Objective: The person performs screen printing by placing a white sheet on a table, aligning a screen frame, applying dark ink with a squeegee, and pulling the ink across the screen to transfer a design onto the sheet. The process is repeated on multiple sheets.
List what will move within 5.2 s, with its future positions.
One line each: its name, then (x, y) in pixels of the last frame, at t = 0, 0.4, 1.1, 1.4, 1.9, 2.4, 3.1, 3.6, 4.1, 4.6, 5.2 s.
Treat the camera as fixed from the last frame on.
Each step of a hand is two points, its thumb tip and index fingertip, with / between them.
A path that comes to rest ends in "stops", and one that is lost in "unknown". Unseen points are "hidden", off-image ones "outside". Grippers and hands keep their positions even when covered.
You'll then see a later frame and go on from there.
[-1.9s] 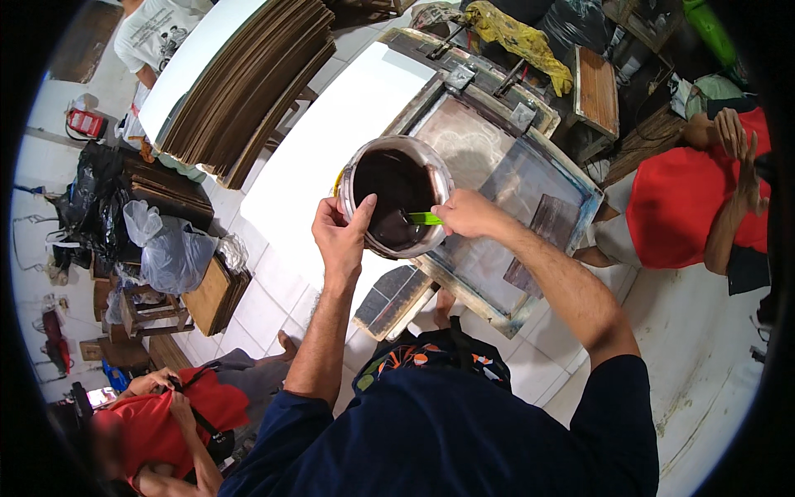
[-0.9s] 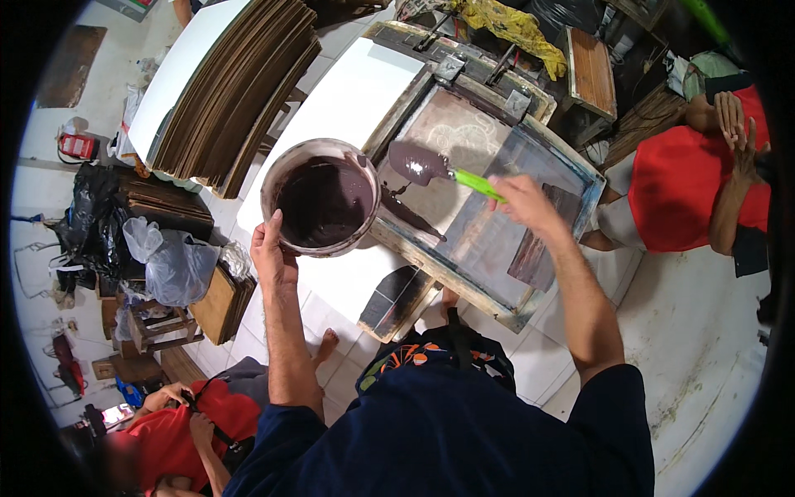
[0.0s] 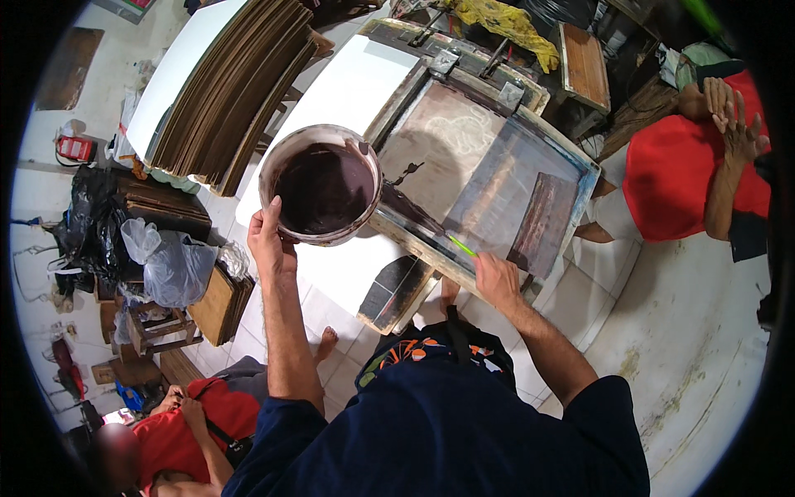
plastic ink bucket: (320, 185) (335, 182) (403, 189) (403, 190) (349, 177) (301, 172) (324, 162) (367, 166) (422, 308) (465, 362) (428, 318)
green-handled spatula: (450, 239) (473, 222) (435, 197) (434, 201) (463, 162) (411, 199) (451, 236) (454, 188) (471, 297) (489, 357) (448, 306)
dark wooden squeegee: (543, 225) (543, 225) (543, 225) (543, 225) (543, 225) (543, 225) (543, 225) (543, 225) (543, 225) (603, 282) (504, 354)
left hand: (274, 198)/(271, 209) (290, 190)/(282, 202) (366, 183)/(349, 196) (368, 188)/(351, 200) (302, 184)/(295, 197) (254, 187)/(251, 202) (280, 161)/(271, 173) (332, 152)/(315, 162) (373, 300)/(353, 298) (439, 355)/(426, 354) (409, 316)/(401, 315)
right hand: (475, 260)/(481, 261) (502, 236)/(500, 251) (449, 190)/(466, 197) (459, 193)/(473, 216) (513, 163)/(518, 198) (432, 210)/(439, 221) (476, 253)/(482, 261) (497, 198)/(512, 216) (526, 235)/(567, 229) (587, 299)/(603, 289) (502, 357)/(508, 356)

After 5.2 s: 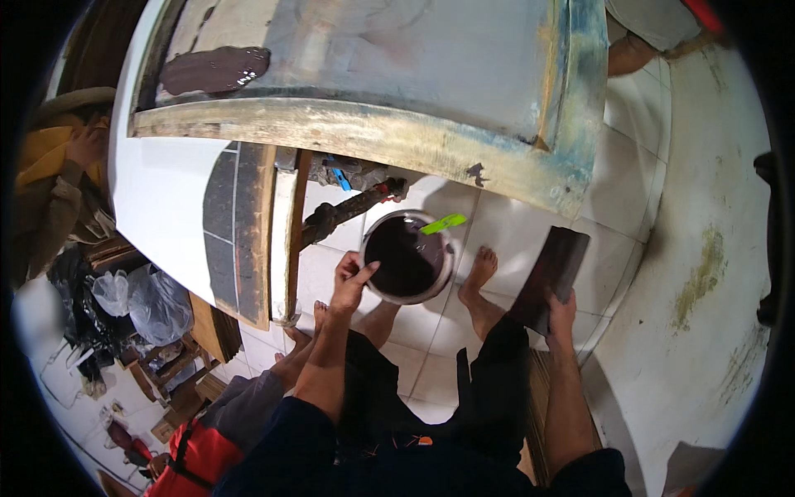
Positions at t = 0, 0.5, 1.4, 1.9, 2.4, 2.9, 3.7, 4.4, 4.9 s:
plastic ink bucket: (409, 257) (316, 247) hidden hidden hidden hidden hidden hidden hidden
green-handled spatula: (434, 227) (311, 205) hidden hidden hidden hidden hidden hidden hidden
dark wooden squeegee: (550, 280) (502, 252) (546, 270) (651, 274) hidden (157, 65) hidden hidden hidden
wooden screen printing frame: (373, 56) (373, 56) (373, 56) (373, 56) (373, 56) outside hidden hidden hidden
left hand: (375, 263)/(364, 265) (282, 275)/(283, 275) (264, 291)/(265, 290) (75, 219)/(29, 219) (166, 145)/(142, 96) (159, 140)/(135, 96) (103, 156)/(113, 181) (51, 146)/(63, 111) (141, 242)/(149, 234)
right hand: (547, 286)/(556, 280) (496, 262)/(508, 255) (562, 273)/(548, 263) (663, 277)/(654, 274) (747, 254)/(769, 236) (178, 96)/(156, 44) unknown

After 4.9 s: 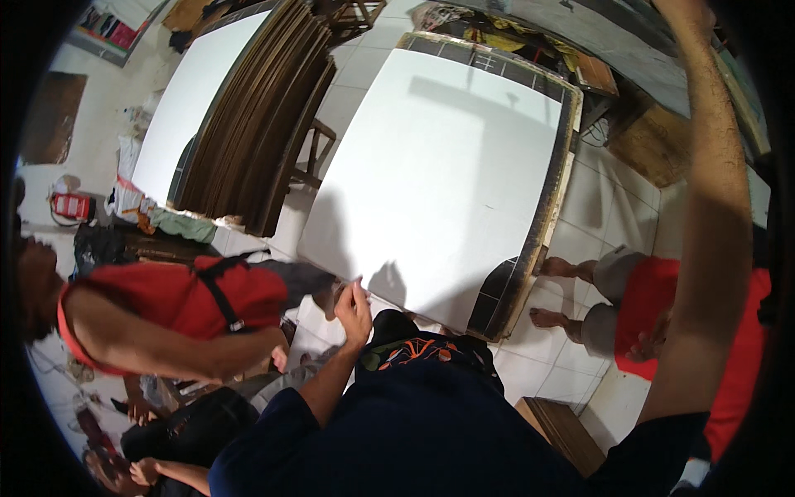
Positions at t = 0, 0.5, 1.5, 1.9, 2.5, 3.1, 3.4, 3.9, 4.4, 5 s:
wooden screen printing frame: (618, 46) (612, 33) (619, 46) hidden hidden (618, 47) (616, 49) (612, 48) (595, 91) (563, 154)
left hand: (359, 284)/(361, 279) (314, 271)/(311, 270) (309, 208)/(305, 223) (309, 209)/(303, 225) (323, 203)/(306, 210) (321, 209)/(308, 217) (316, 212)/(311, 230) (315, 216)/(309, 233) (317, 207)/(312, 223) (422, 170)/(456, 178)

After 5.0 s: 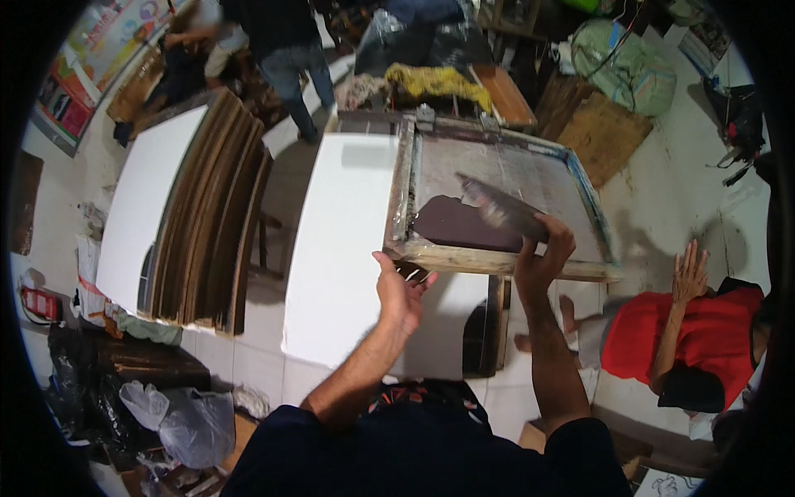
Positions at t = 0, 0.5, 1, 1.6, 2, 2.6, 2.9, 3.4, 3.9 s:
dark wooden squeegee: (503, 209) (461, 258) (460, 268) (458, 158) (458, 173) (460, 194) (456, 154) (459, 261) (456, 279)
wooden screen printing frame: (497, 199) (479, 221) stops
left hand: (375, 250)/(407, 249) (412, 286)/(381, 280) (433, 299)/(384, 261) (433, 305)/(382, 268) (433, 305)/(382, 269) unknown
right hand: (534, 226)/(540, 214) (456, 263)/(463, 248) (454, 269)/(460, 260) (454, 166)/(458, 156) (462, 179)/(457, 167) (461, 194)/(459, 182) (458, 159)/(458, 149) (465, 266)/(460, 253) (464, 290)/(457, 278)

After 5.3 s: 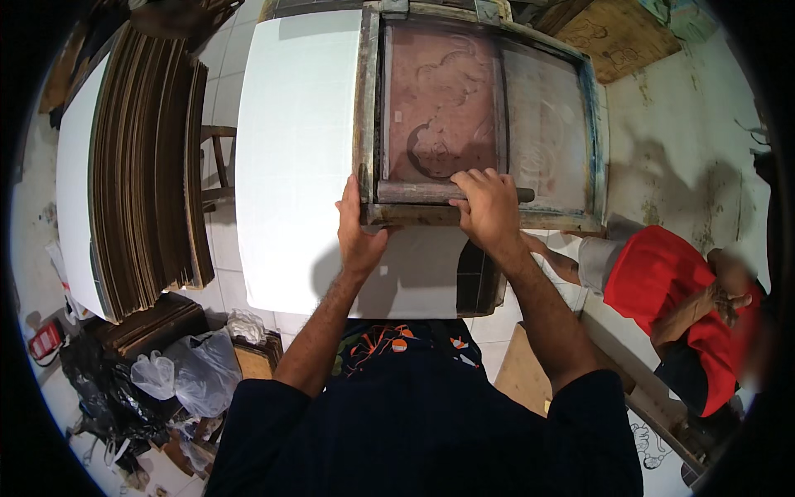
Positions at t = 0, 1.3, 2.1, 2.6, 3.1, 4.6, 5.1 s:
wooden screen printing frame: (478, 119) (487, 114) outside outside outside hidden outside
board with white sheet: (361, 155) (361, 155) (361, 155) (361, 155) (370, 134) (519, 138) (519, 138)
left hand: (388, 221)/(351, 176) (399, 211)/(351, 168) (362, 135)/(317, 98) (386, 212)/(367, 182) (378, 215)/(358, 186) (333, 351)/(326, 349) (251, 295)/(245, 288)
right hand: (458, 198)/(456, 178) (460, 222)/(455, 193) unknown

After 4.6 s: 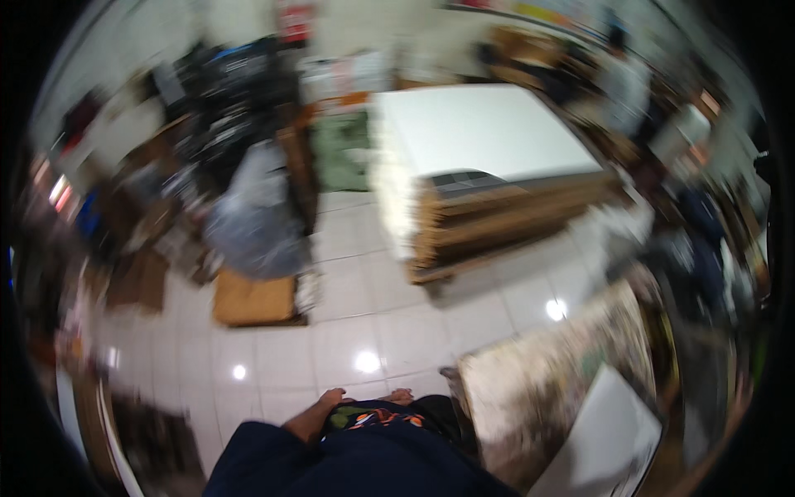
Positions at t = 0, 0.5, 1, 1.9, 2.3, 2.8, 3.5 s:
dark wooden squeegee: hidden (725, 378) (723, 377) (733, 367) (738, 362) (751, 351) hidden
wooden screen printing frame: hidden (697, 376) (698, 383) (698, 372) (705, 370) (721, 365) (717, 381)
board with white sheet: (482, 134) (482, 134) (482, 134) (486, 135) (493, 152) (484, 247) (526, 376)
left hand: (355, 402)/(344, 391) (443, 333)/(444, 325) (632, 227)/(662, 198) (435, 197)/(443, 185) (488, 246)/(508, 241) (388, 235)/(373, 254) (477, 322)/(456, 327)

